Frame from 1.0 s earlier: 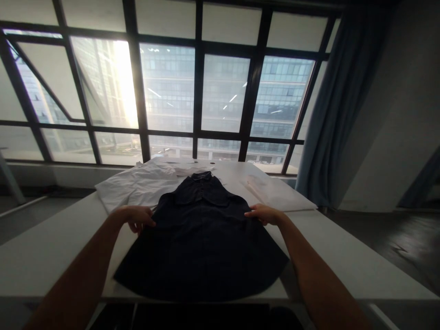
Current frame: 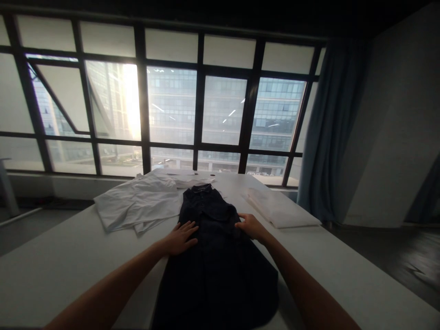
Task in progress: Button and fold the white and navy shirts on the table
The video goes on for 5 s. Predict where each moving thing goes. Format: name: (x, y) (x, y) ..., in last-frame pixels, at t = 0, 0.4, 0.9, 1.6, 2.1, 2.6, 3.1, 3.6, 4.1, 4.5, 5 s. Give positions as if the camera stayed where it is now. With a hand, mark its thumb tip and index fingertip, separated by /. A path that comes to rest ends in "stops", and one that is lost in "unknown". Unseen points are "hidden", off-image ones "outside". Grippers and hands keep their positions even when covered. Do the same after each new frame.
navy button-up shirt: (210, 249) (205, 254) (205, 254) (206, 250) (206, 253) (204, 257) (204, 243) (204, 242) (204, 239) (205, 229) (207, 243)
left hand: (197, 240)/(199, 227) (199, 239)/(202, 228) (201, 255)/(202, 253) (195, 304)/(197, 288) (203, 236)/(205, 233) (195, 219)/(197, 214) (197, 214)/(195, 207) (192, 205)/(188, 200) (189, 195)/(186, 196) (193, 186)/(191, 185) (192, 220)/(195, 215)
right hand: (236, 225)/(231, 217) (210, 246)/(207, 227) (209, 240)/(205, 232) (211, 245)/(206, 231) (208, 237)/(207, 222) (214, 220)/(214, 215) (208, 209)/(211, 203) (213, 204)/(217, 200) (220, 197)/(221, 197) (221, 188)/(226, 187) (229, 218)/(222, 214)

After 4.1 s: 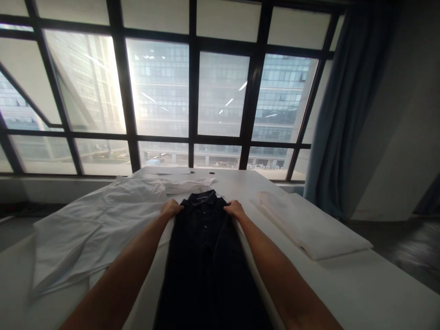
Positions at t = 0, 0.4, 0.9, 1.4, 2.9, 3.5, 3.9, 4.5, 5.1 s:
navy button-up shirt: (205, 270) (206, 255) (211, 299) (211, 317) (211, 249) (210, 247) (213, 259) stops
left hand: (183, 206)/(179, 207) (188, 194)/(185, 191) (185, 261)/(190, 248) outside/(175, 325) (188, 213)/(184, 218) (184, 226)/(181, 217) (209, 317)/(212, 278) (203, 312)/(208, 278) (199, 298)/(204, 265)
right hand: (224, 207)/(225, 206) (225, 195)/(231, 192) (242, 250)/(231, 241) (266, 327)/(234, 287) (230, 219)/(230, 214) (236, 225)/(240, 224) (249, 279)/(245, 250) (254, 291)/(247, 262) (225, 303)/(226, 264)

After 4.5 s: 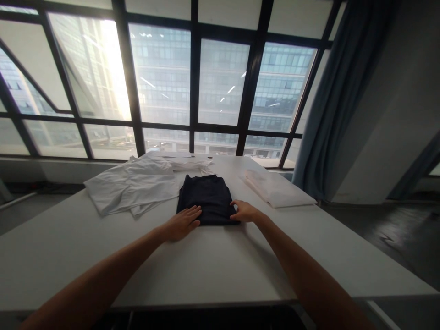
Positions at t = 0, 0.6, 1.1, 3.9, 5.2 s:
navy button-up shirt: (207, 201) (206, 201) (209, 216) (284, 193) hidden
left hand: (200, 221)/(204, 212) (198, 219)/(201, 207) (204, 234)/(211, 220) (212, 205)/(214, 207) (212, 205)/(213, 207)
right hand: (231, 218)/(229, 206) (213, 219)/(216, 207) (224, 212)/(224, 202) (284, 175)/(285, 172) unknown

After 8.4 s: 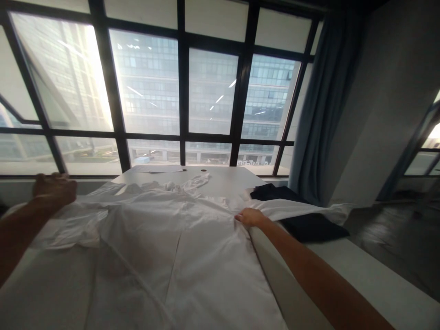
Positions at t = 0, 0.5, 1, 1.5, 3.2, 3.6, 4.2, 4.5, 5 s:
white long-sleeved shirt: (180, 252) (195, 243) (198, 257) (205, 284) (201, 269) stops
left hand: (86, 180)/(79, 191) (171, 221)/(171, 212) (176, 218)/(177, 217) (150, 314)/(138, 304) unknown
right hand: (235, 216)/(239, 216) (223, 211)/(228, 204) (214, 241)/(215, 235) (243, 248)/(240, 242) (202, 232)/(203, 235) (202, 230)/(202, 234) (202, 232)/(202, 231) (199, 231)/(202, 234) (202, 232)/(201, 237)

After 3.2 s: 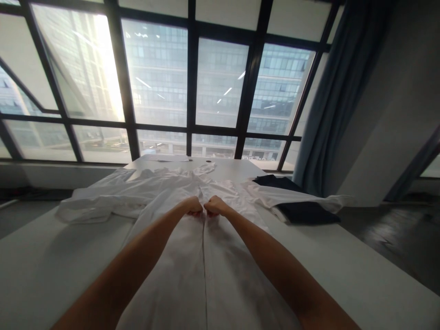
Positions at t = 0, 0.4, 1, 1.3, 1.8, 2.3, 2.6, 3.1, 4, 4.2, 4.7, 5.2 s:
right hand: (206, 209)/(207, 211) (206, 207)/(206, 210) (206, 208)/(206, 208) (203, 207)/(206, 210) (206, 209)/(205, 212) (207, 209)/(207, 214) (206, 212)/(205, 217) (205, 211)/(207, 217) (201, 199)/(204, 201) (203, 198)/(205, 199) (206, 194)/(206, 195) (205, 193)/(204, 194)

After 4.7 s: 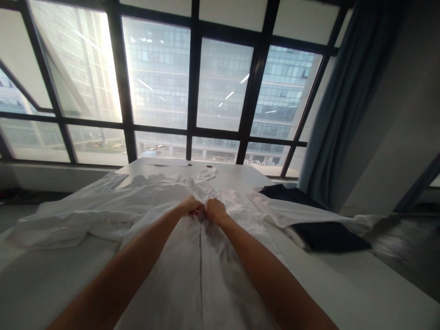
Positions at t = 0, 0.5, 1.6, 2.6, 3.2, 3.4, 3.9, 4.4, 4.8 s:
white long-sleeved shirt: (202, 260) (202, 254) (202, 257) (202, 257) (201, 249) (201, 246) (201, 245) stops
left hand: (203, 207)/(199, 208) (204, 205)/(200, 211) (205, 205)/(202, 213) (202, 207)/(203, 212) (191, 196)/(188, 199) (195, 177)/(190, 180) (192, 179)/(189, 186) (191, 183)/(190, 183) (190, 178)/(189, 178)
right hand: (206, 208)/(207, 208) (205, 206)/(204, 208) (203, 208)/(205, 209) (204, 206)/(203, 210) (207, 193)/(205, 193) (203, 188)/(197, 181) (207, 181)/(213, 190) (223, 193)/(220, 189) (220, 184)/(220, 192)

